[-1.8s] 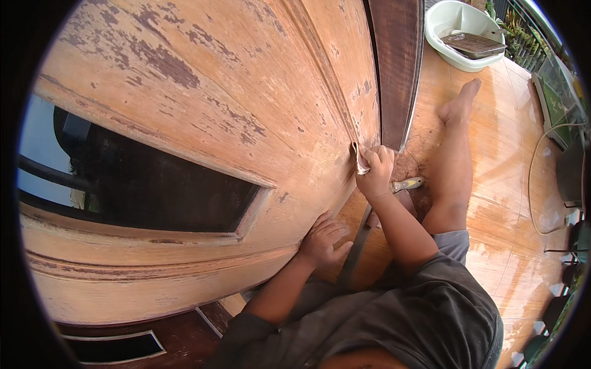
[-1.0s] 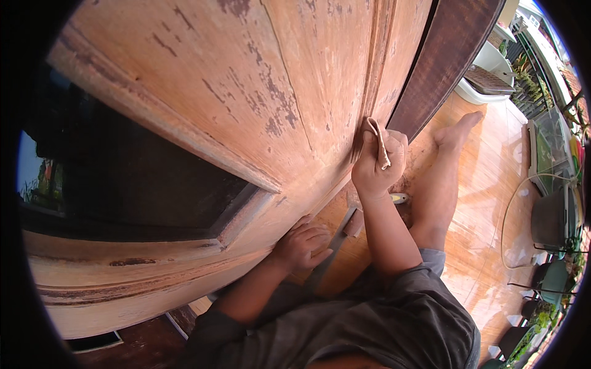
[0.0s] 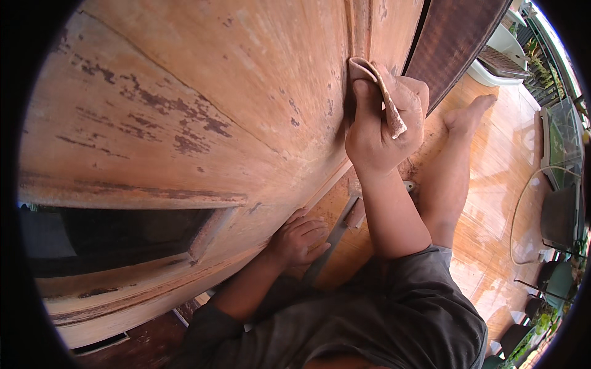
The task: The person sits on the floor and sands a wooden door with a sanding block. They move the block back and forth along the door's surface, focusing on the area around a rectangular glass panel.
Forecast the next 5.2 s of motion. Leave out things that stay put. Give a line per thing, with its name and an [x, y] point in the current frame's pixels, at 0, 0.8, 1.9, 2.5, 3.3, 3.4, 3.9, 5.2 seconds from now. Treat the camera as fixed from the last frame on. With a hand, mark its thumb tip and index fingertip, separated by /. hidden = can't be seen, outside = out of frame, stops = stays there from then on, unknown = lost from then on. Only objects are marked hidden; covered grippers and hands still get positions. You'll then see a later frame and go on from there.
folded sandpaper with pale backing: [379, 93] [372, 127] [372, 118] [367, 141] [359, 157] [360, 156] [358, 148] [350, 150]
right hand: [360, 94]/[367, 82] [352, 111]/[366, 105] [346, 119]/[362, 118] [347, 133]/[357, 131] [348, 144]/[359, 154] [348, 146]/[359, 155] [342, 138]/[361, 146] [343, 134]/[355, 139]

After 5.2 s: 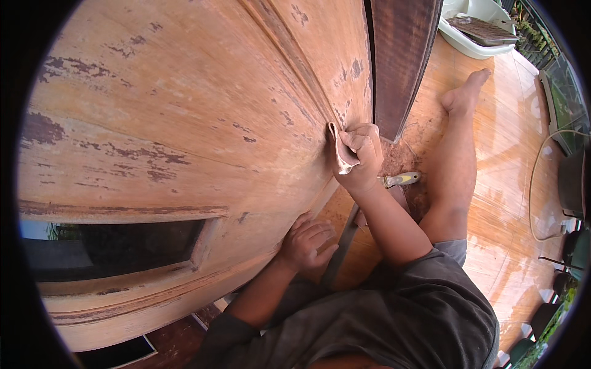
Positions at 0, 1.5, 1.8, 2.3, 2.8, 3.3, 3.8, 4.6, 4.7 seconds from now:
folded sandpaper with pale backing: [341, 149] [338, 146] [349, 162] [350, 161] [350, 161] [350, 160] [344, 154] [361, 151] [381, 143]
right hand: [332, 134]/[342, 137] [331, 138]/[335, 132] [340, 151]/[344, 146] [344, 153]/[346, 146] [353, 159]/[348, 145] [349, 158]/[345, 144] [346, 154]/[343, 140] [358, 162]/[361, 150] [376, 158]/[383, 143]

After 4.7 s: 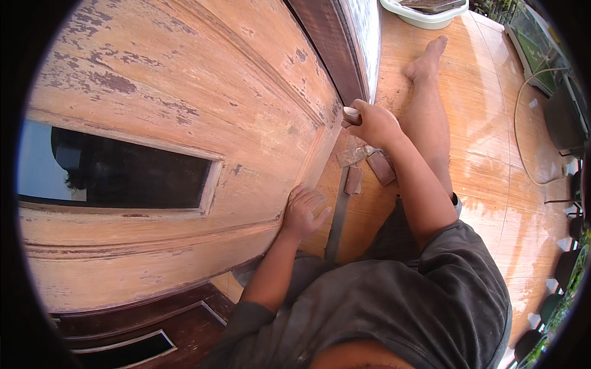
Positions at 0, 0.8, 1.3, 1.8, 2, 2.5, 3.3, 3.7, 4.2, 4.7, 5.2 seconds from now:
folded sandpaper with pale backing: [351, 115] [366, 197] stops
flat brown folded sandpaper: [380, 167] [380, 167] [364, 157] [342, 178] [338, 178] [332, 176] [294, 96] [226, 57] [212, 56] [189, 57] [193, 36]
left hand: [328, 209]/[323, 199] [340, 220]/[335, 209] [341, 215]/[336, 205] [338, 189]/[340, 182] [330, 178]/[336, 181] [324, 180]/[330, 177] [320, 205]/[317, 193] [316, 214]/[313, 206] [325, 209]/[324, 203] [328, 210]/[326, 203] [331, 210]/[330, 204]
right hand: [351, 130]/[355, 118] [382, 152]/[383, 145] [361, 167]/[361, 166] [340, 179]/[338, 174] [337, 183]/[335, 170] [333, 188]/[333, 172] [304, 102]/[311, 100] [258, 55]/[266, 54] [255, 48]/[269, 38] [249, 38]/[264, 27] [244, 20]/[263, 9]

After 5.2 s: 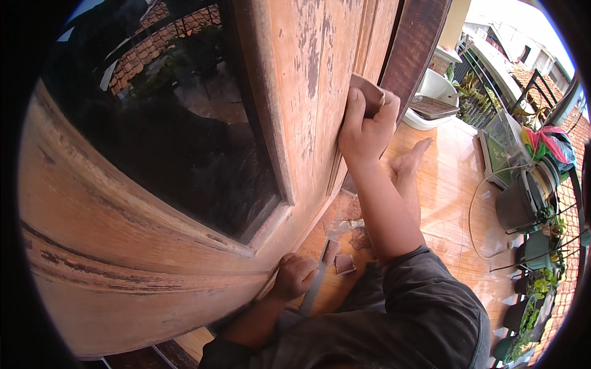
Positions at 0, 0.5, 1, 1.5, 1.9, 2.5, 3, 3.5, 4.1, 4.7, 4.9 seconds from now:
flat brown folded sandpaper: [368, 93] [375, 67] [390, 35] [393, 12] [375, 73] [387, 18] [378, 49] [379, 46] [387, 20] outside outside
right hand: [350, 88]/[367, 89] [356, 62]/[375, 63] [370, 35]/[390, 38] [373, 15]/[389, 25] [360, 67]/[372, 75] [371, 11]/[381, 19] [367, 40]/[377, 47] [364, 37]/[377, 43] [371, 10]/[383, 23] outside outside

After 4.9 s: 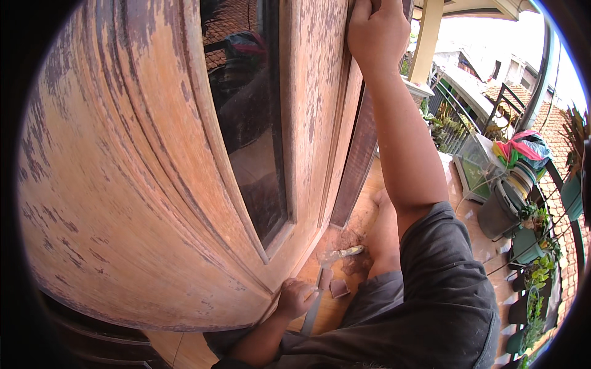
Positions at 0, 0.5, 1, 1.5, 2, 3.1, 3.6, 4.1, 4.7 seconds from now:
flat brown folded sandpaper: [366, 31] [372, 0] [370, 4] [365, 26] [357, 63] [348, 132] [350, 121] [354, 109] [346, 173]
right hand: outside/[374, 7] outside/[371, 5] [359, 6]/[371, 15] [358, 27]/[367, 38] [347, 69]/[356, 76] [335, 131]/[344, 131] [333, 127]/[346, 126] [338, 118]/[349, 121] [338, 171]/[342, 173]

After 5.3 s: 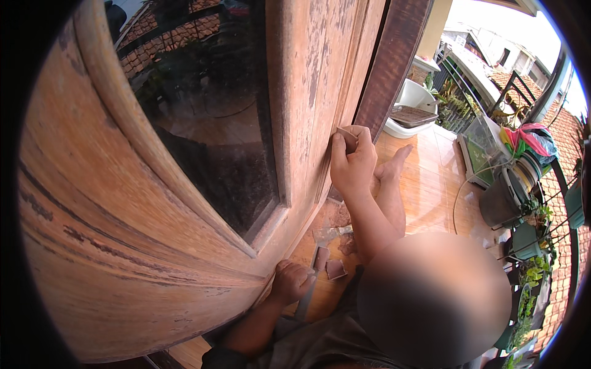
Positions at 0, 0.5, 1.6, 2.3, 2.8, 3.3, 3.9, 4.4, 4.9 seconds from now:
flat brown folded sandpaper: [347, 138] [362, 97] [358, 95] [349, 130] [345, 137] [352, 107] [341, 171] [328, 187] [327, 170]
right hand: [338, 135]/[342, 134] [347, 97]/[352, 103] [346, 95]/[351, 102] [341, 113]/[345, 119] [337, 118]/[343, 125] [341, 104]/[348, 110] [332, 167]/[336, 168] [325, 180]/[329, 181] [322, 162]/[327, 164]

